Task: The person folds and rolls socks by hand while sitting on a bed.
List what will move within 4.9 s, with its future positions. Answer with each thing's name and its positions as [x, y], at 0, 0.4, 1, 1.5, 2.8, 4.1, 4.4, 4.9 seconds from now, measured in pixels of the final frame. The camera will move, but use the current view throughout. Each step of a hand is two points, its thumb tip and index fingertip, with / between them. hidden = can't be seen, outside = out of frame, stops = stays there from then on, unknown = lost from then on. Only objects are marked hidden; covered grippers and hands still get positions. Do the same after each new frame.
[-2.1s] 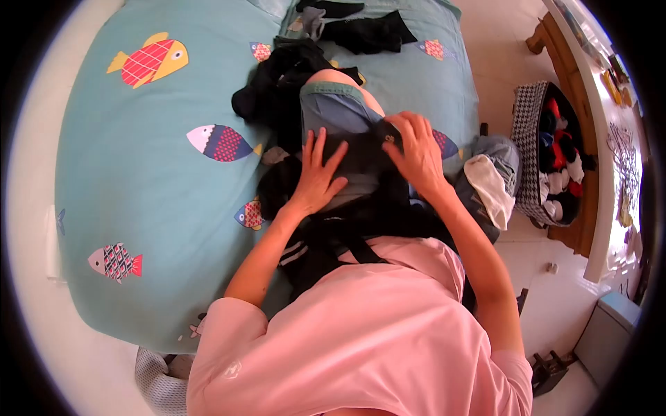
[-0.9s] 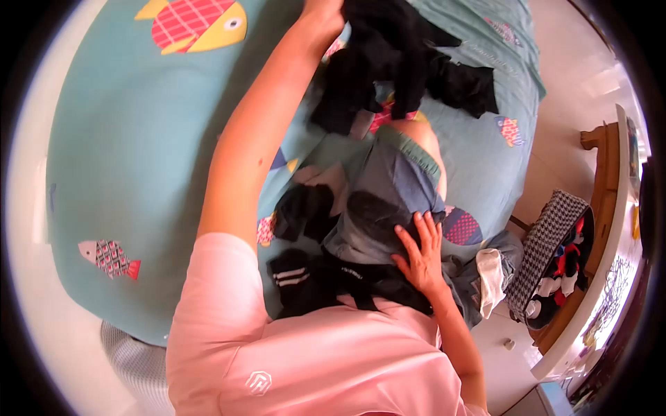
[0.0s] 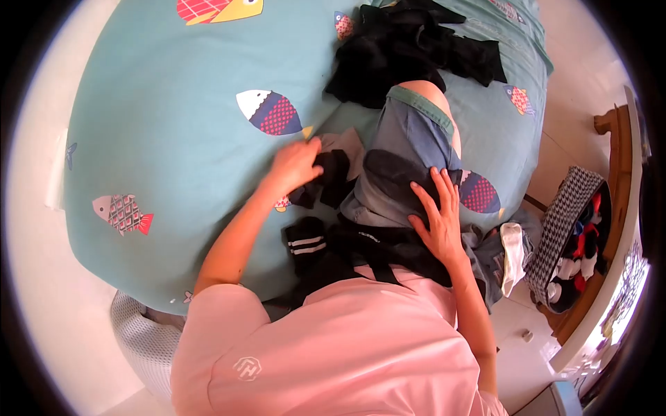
dark gray ankle sock with orange emblem: [401, 175] [401, 175] [401, 175] hidden [462, 263] [454, 218] [465, 271] [73, 156]
dark gray ankle sock with orange emblem: [307, 189] [325, 173] [406, 240] [419, 186] [468, 274] [462, 229] [469, 279] [64, 169]
left hand: [312, 169]/[314, 150] [332, 172]/[338, 158] [349, 195]/[357, 191] [383, 164]/[375, 140] [457, 281]/[469, 250] [447, 208]/[467, 190] [453, 266]/[477, 256] unknown
right hand: [416, 216]/[416, 185] [397, 244]/[422, 191] [455, 267]/[454, 248] [462, 194]/[471, 180] [458, 281]/[488, 286] [478, 271]/[473, 266] [516, 230]/[515, 233] [441, 240]/[435, 233]

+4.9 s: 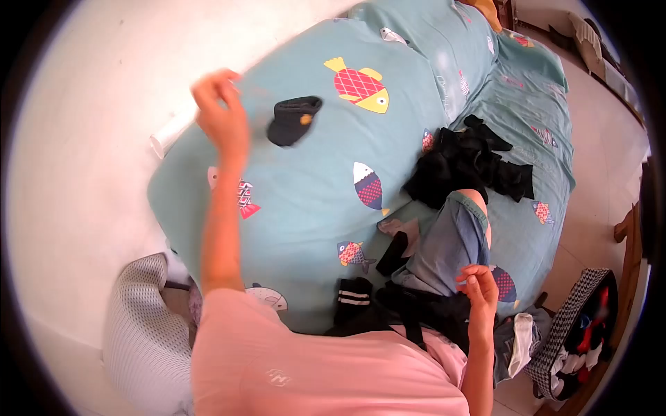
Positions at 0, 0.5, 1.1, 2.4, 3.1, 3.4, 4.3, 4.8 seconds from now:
dark gray ankle sock with orange emblem: [293, 120] [305, 190] [215, 88] [230, 85] stops
dark gray ankle sock with orange emblem: [293, 120] [305, 190] [215, 88] [230, 85] stops
black sock with white lettering: [392, 254] [392, 254] [392, 254] [392, 254] [435, 249] [444, 268] [455, 264] [450, 259]
left hand: [224, 82]/[228, 79] [309, 170]/[303, 166] [206, 78]/[200, 73] [380, 215]/[386, 204] [420, 239]/[442, 231] [443, 251]/[447, 261] [439, 258]/[451, 255] [422, 228]/[423, 225]
right hand: [470, 276]/[467, 274] [475, 282]/[469, 283] [476, 283]/[470, 287] [460, 287]/[461, 284] [462, 281]/[474, 253] [510, 272]/[476, 256] [481, 279]/[484, 265] [500, 263]/[503, 262]

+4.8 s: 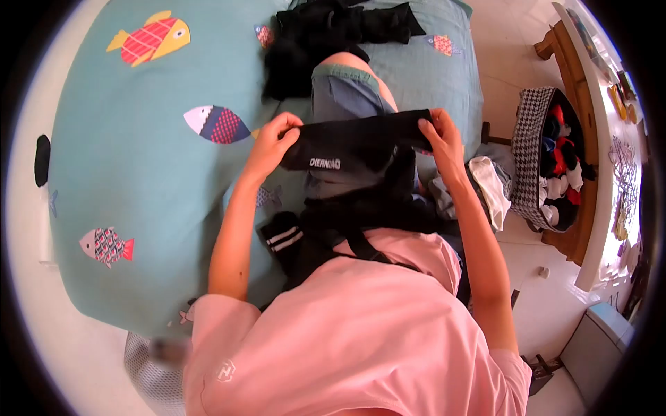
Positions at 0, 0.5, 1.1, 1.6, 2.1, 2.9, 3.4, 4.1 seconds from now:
black sock with white lettering: [359, 213] [364, 236] [369, 210] [365, 207] [394, 203] [394, 197] [410, 208] [413, 200]
left hand: [296, 130]/[296, 126] [320, 251]/[325, 240] [313, 229]/[320, 226] [318, 208]/[318, 191] [378, 198]/[390, 178] [370, 187]/[382, 172] [428, 184]/[424, 180] [313, 195]/[316, 151]
right hand: [418, 119]/[422, 115] [411, 251]/[413, 245] [431, 216]/[420, 206] [407, 198]/[408, 183] [428, 179]/[438, 165] [426, 186]/[429, 170] [439, 208]/[455, 193] [543, 177]/[542, 146]

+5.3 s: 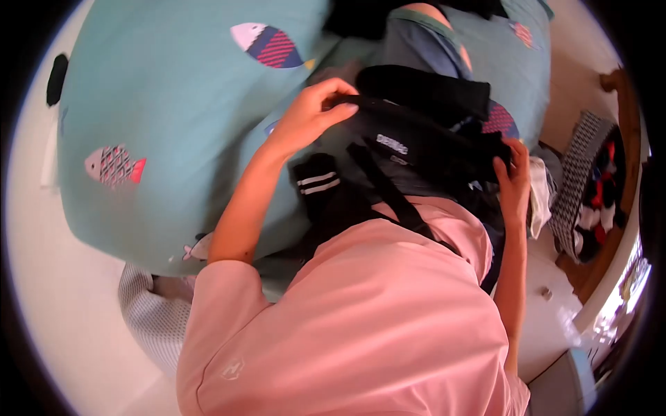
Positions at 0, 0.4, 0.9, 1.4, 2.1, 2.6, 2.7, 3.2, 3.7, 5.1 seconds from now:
black sock with white lettering: [421, 144] [417, 158] [423, 168] [422, 166] [422, 166] [422, 166] [422, 166] [422, 166] [422, 166] [416, 184]
black sock with two white stripes: [317, 183] [317, 183] [317, 183] [312, 152] [495, 134] [474, 132] [475, 131] [521, 128] [540, 296] hidden
left hand: [355, 110]/[355, 105] [351, 130]/[345, 118] [353, 146]/[354, 131] [304, 151]/[301, 128] [470, 172]/[467, 116] [387, 96]/[404, 66] [360, 85]/[386, 57] [422, 114]/[415, 65] [528, 198]/[525, 203] [343, 151]/[340, 143]
right hand: [497, 160]/[505, 139] [490, 170]/[496, 159] [503, 180]/[506, 165] [512, 170]/[510, 160] [532, 178]/[520, 130] [544, 178]/[546, 152] [560, 178]/[563, 152] [556, 223]/[571, 210] [535, 305]/[543, 313] [488, 210]/[502, 197]

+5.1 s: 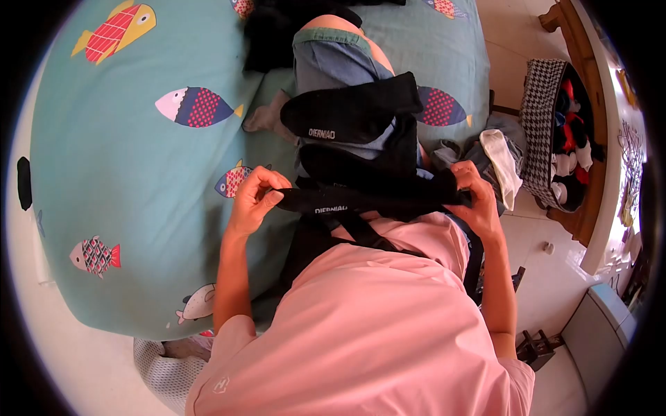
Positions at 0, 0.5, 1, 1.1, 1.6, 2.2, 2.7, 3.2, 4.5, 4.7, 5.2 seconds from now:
black sock with white lettering: [366, 200] [387, 227] [374, 177] [375, 178] [391, 195] [392, 233] [375, 279] [401, 243] [436, 229] [421, 171] [430, 134]
black sock with white lettering: [359, 170] [359, 170] [378, 171] [381, 179] [409, 222] [443, 301] [471, 379] [484, 328] [523, 325] [483, 218] [490, 166]
left hand: [281, 194]/[278, 186] [303, 251]/[311, 250] [311, 174]/[303, 159] [299, 175]/[289, 168] [289, 212]/[258, 201] [349, 121]/[313, 142] [451, 265]/[463, 188] [436, 218]/[430, 180] [436, 272]/[457, 168] [435, 170]/[420, 137] [433, 210]/[437, 102]
right hand: [445, 204]/[456, 187] [454, 210]/[457, 198] [446, 172]/[452, 163] [464, 183]/[473, 173] [521, 208]/[532, 181] [487, 344]/[459, 315] [458, 367]/[443, 349] [472, 350]/[448, 325] [483, 307]/[486, 279] [441, 242]/[479, 216] [466, 190]/[503, 155]

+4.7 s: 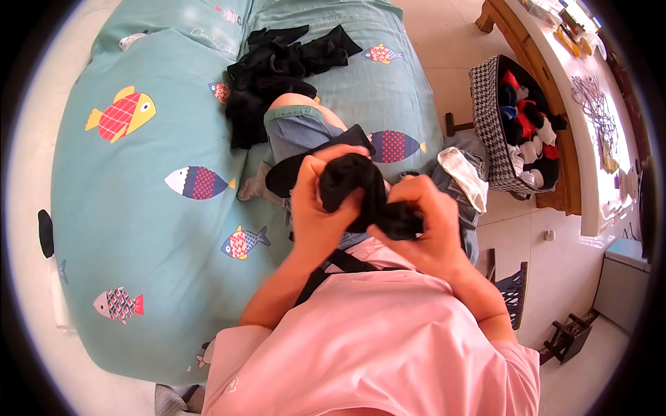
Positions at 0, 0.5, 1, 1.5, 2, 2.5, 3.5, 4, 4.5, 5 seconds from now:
black sock with white lettering: [364, 196] [366, 167] [345, 169] [381, 199] [419, 200] hidden hidden hidden hidden hidden
black sock with white lettering: [364, 196] [366, 167] [345, 169] [381, 199] [419, 200] hidden hidden hidden hidden hidden
black sock with white lettering: [361, 179] [361, 179] [361, 179] [361, 179] [361, 179] [361, 179] [400, 177] [341, 200] [333, 205] [313, 178]
left hand: [362, 188]/[342, 169] [377, 219]/[350, 144] [353, 175]/[334, 138] [355, 193]/[385, 175] [384, 210]/[387, 198] [265, 169]/[257, 156] [349, 230]/[344, 191] [300, 233]/[305, 228] [277, 211]/[276, 205] [248, 193]/[248, 183]
right hand: [378, 234]/[389, 204] [386, 194]/[396, 159] [388, 196]/[390, 186] [402, 147]/[414, 150] [425, 208]/[423, 182] [423, 162]/[417, 149] [422, 155]/[404, 146] [395, 180]/[399, 166] [385, 180]/[380, 177] [368, 142]/[364, 136]

